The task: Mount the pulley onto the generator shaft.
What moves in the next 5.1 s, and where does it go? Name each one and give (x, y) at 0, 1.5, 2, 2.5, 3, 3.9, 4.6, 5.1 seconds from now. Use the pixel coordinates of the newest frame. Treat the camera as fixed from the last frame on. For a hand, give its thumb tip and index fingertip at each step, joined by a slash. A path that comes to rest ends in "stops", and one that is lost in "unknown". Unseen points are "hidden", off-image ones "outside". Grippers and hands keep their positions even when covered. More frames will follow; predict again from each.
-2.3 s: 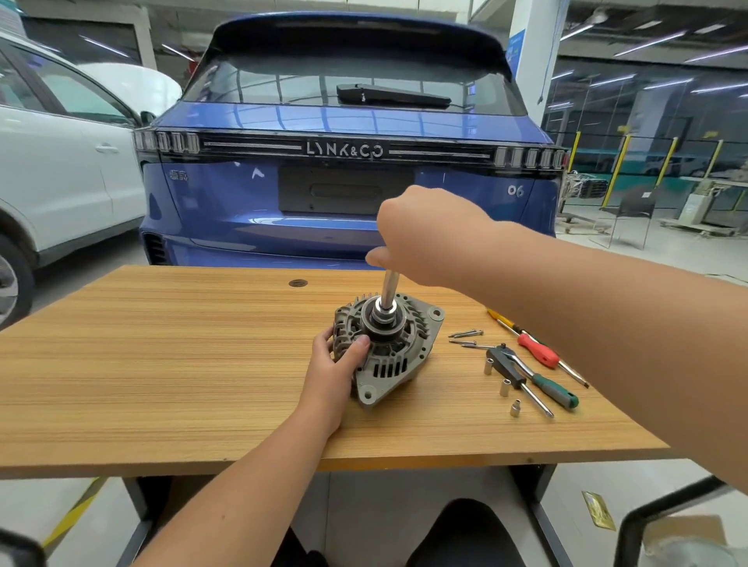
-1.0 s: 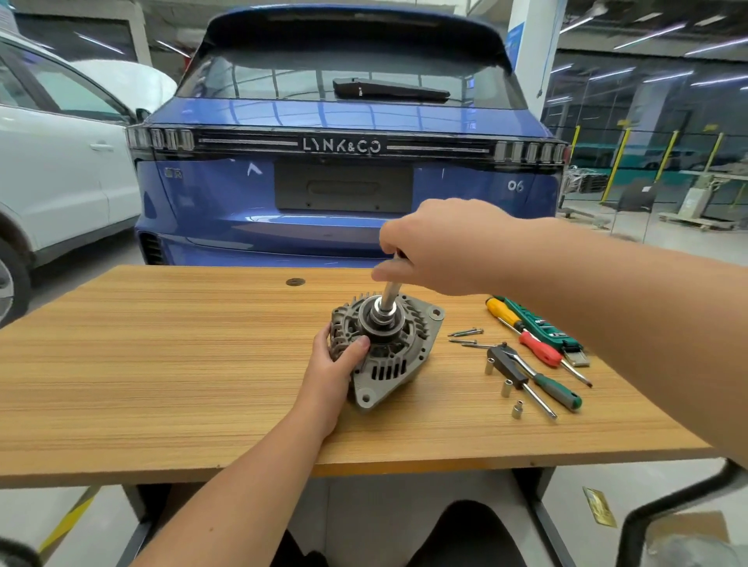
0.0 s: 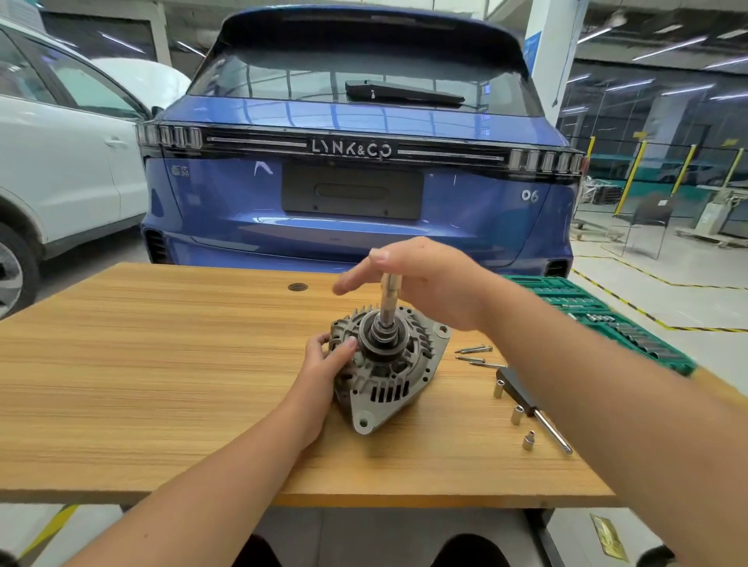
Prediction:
grey metal generator with pulley: (387, 362) (380, 372) (379, 371) (385, 368) (378, 369) (370, 369) (382, 366) (380, 367)
chrome socket with extension bar: (388, 304) (389, 299) (401, 300) (399, 296) (401, 299) (382, 300) (478, 281) (518, 315)
left hand: (361, 343)/(340, 328) (361, 333)/(359, 319) (362, 333)/(352, 318) (363, 335)/(352, 316) (358, 335)/(351, 319) (347, 346)/(337, 325) (349, 347)/(343, 325) (344, 351)/(339, 327)
right hand: (366, 262)/(339, 295) (384, 265)/(392, 298) (417, 253)/(403, 297) (382, 261)/(365, 298) (407, 254)/(408, 295) (381, 250)/(388, 299) (487, 222)/(483, 256) (523, 267)/(517, 287)

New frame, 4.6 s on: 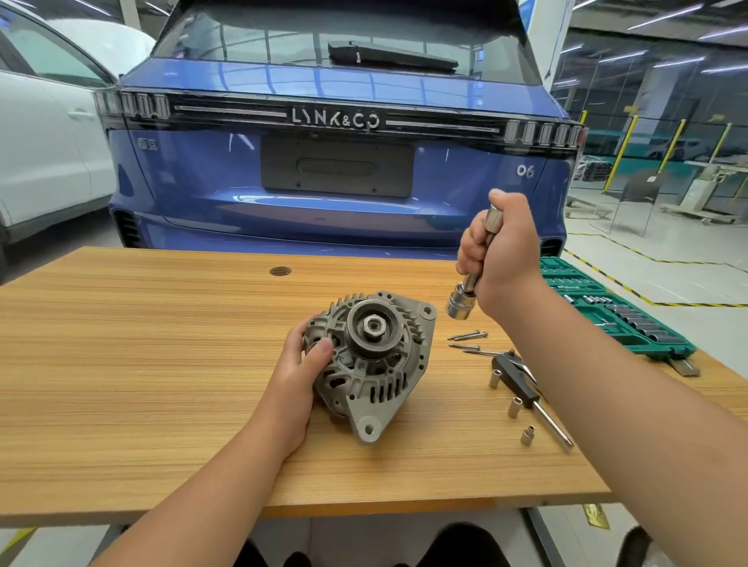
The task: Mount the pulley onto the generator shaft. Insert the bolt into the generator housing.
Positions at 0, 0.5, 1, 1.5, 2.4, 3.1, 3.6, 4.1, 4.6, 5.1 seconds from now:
grey metal generator with pulley: (369, 360) (367, 361) (368, 362) (367, 359) (371, 355) (393, 374) (394, 373) (399, 376) (398, 390) (403, 394)
chrome socket with extension bar: (476, 265) (516, 300) (511, 309) stops
left hand: (332, 341)/(326, 315) (327, 346)/(322, 317) (330, 346)/(325, 320) (334, 342)/(316, 316) (351, 302)/(359, 323) (398, 336)/(355, 293) (410, 376)/(370, 295) (401, 432)/(396, 329) (396, 450)/(390, 349) (380, 447)/(410, 413)
right hand: (486, 197)/(481, 238) (522, 248)/(515, 270) (522, 258)/(508, 271) (392, 296)/(403, 318) (415, 305)/(400, 331) (438, 331)/(412, 352) (422, 299)/(420, 357) (403, 315)/(398, 349) (409, 325)/(397, 342) (432, 361)/(417, 350)

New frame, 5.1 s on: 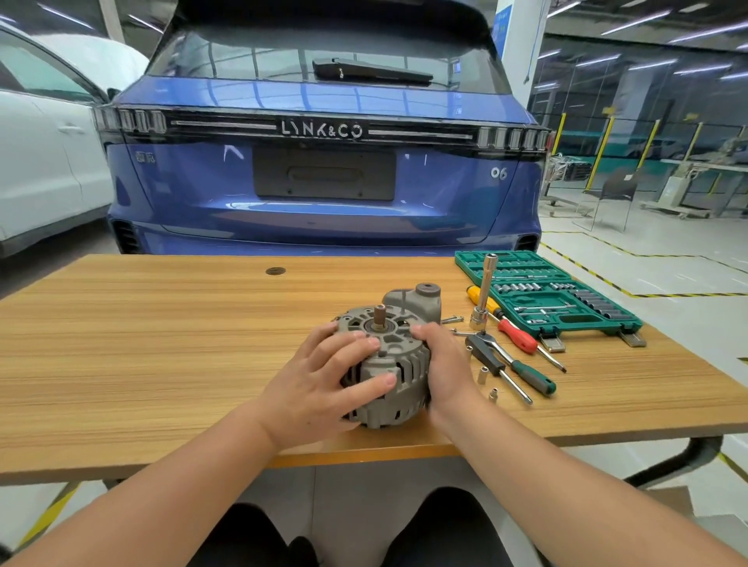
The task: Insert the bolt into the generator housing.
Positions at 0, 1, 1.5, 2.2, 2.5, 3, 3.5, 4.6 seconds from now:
grey metal generator with pulley: (386, 360) (349, 329) stops
long steel bolt: (452, 330) (452, 330) (452, 330) (452, 330) (452, 330) (452, 330) (452, 330) (453, 295)
left hand: (369, 407)/(390, 369) (317, 314)/(312, 291) (314, 319)/(299, 309) (314, 320)/(307, 319) (316, 319)/(299, 314) (330, 327)/(305, 321) (334, 337)/(304, 333) (332, 355)/(303, 338)
right hand: (408, 331)/(398, 327) (375, 304)/(369, 307) (405, 286)/(382, 306) (464, 331)/(464, 331) (468, 333)/(466, 330) (467, 333)/(465, 332) (465, 335)/(463, 333) (466, 290)/(459, 282)

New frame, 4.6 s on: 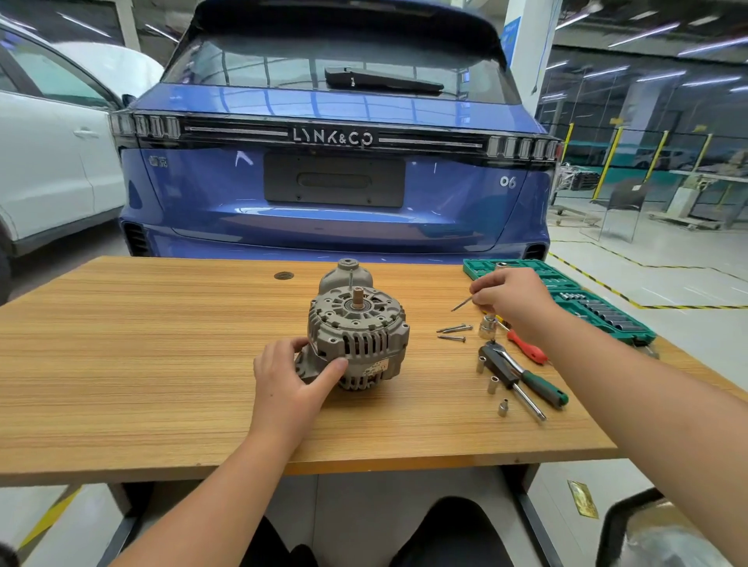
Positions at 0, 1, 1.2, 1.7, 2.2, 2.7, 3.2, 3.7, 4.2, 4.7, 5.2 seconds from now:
long steel bolt: (464, 303) hidden hidden (448, 337) (441, 310) (336, 325) (332, 331) (332, 323) (352, 263) (359, 275) (363, 278)
left hand: (342, 361)/(313, 344) (344, 362)/(315, 328) (348, 368)/(316, 329) (344, 361)/(315, 328) (346, 362)/(314, 329) (346, 363)/(314, 334) (344, 362)/(318, 339) (341, 361)/(320, 341) (348, 364)/(317, 315) (346, 363)/(323, 322) (347, 361)/(309, 311)
right hand: (477, 298)/(470, 290) (456, 346)/(447, 351) (453, 342)/(450, 344) (468, 337)/(467, 337) (449, 308)/(451, 311) (353, 307)/(341, 310) (341, 311)/(327, 309) (345, 298)/(332, 298) (367, 255)/(353, 259) (367, 267)/(362, 273) (372, 265)/(366, 275)

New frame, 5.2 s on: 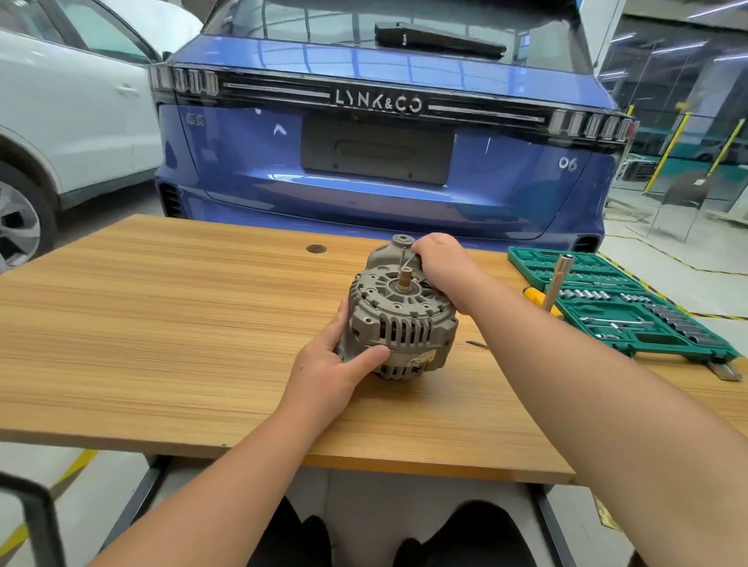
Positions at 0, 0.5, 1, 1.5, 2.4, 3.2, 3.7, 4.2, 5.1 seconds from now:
long steel bolt: (409, 260) (406, 259) (407, 260) (404, 258) (381, 299) (382, 315) (385, 316) (387, 309) hidden
left hand: (388, 351)/(347, 291) (379, 354)/(346, 302) (378, 360)/(341, 288) (370, 363)/(341, 297) (387, 339)/(346, 292) (392, 342)/(350, 296) (396, 345)/(358, 296) (389, 341)/(357, 295) (353, 336)/(343, 309)
right hand: (420, 246)/(411, 256) (410, 240)/(403, 253) (408, 240)/(403, 254) (402, 237)/(399, 250) (382, 289)/(378, 279) (387, 316)/(384, 312) (396, 318)/(384, 313) (404, 310)/(381, 303) (482, 341)/(473, 336)

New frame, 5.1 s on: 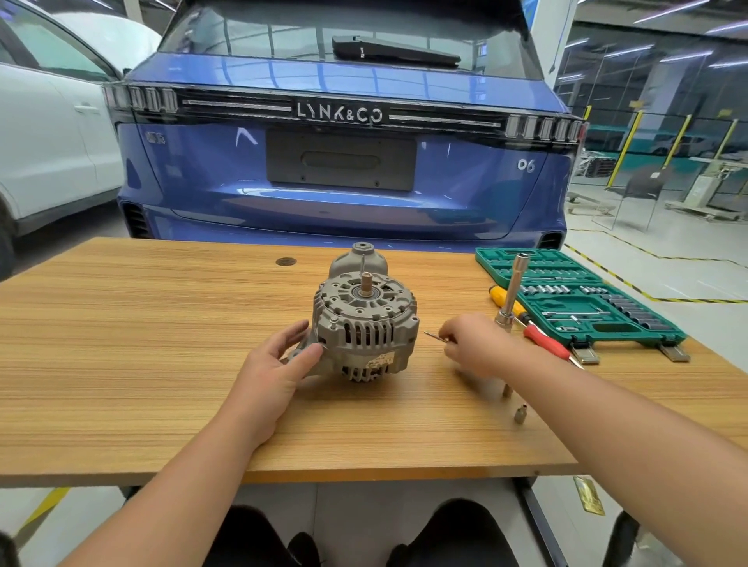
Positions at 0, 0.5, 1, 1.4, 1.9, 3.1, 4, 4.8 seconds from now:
long steel bolt: (438, 338) (420, 309) (399, 311) (387, 319) (383, 315) (313, 293) stops
long steel bolt: (462, 328) (462, 328) hidden hidden hidden (462, 326) (400, 292) (389, 320)
left hand: (319, 347)/(309, 321) (300, 313)/(293, 311) (349, 345)/(315, 307) (350, 346)/(313, 307) (344, 340)/(304, 297) (374, 373)/(314, 296) (334, 352)/(323, 316) (362, 361)/(325, 306)
right hand: (449, 342)/(442, 338) (428, 282)/(433, 272) (404, 287)/(406, 279) (390, 315)/(386, 311) (404, 318)/(377, 304) (487, 325)/(482, 327) (405, 264)/(398, 267) (389, 308)/(381, 307)

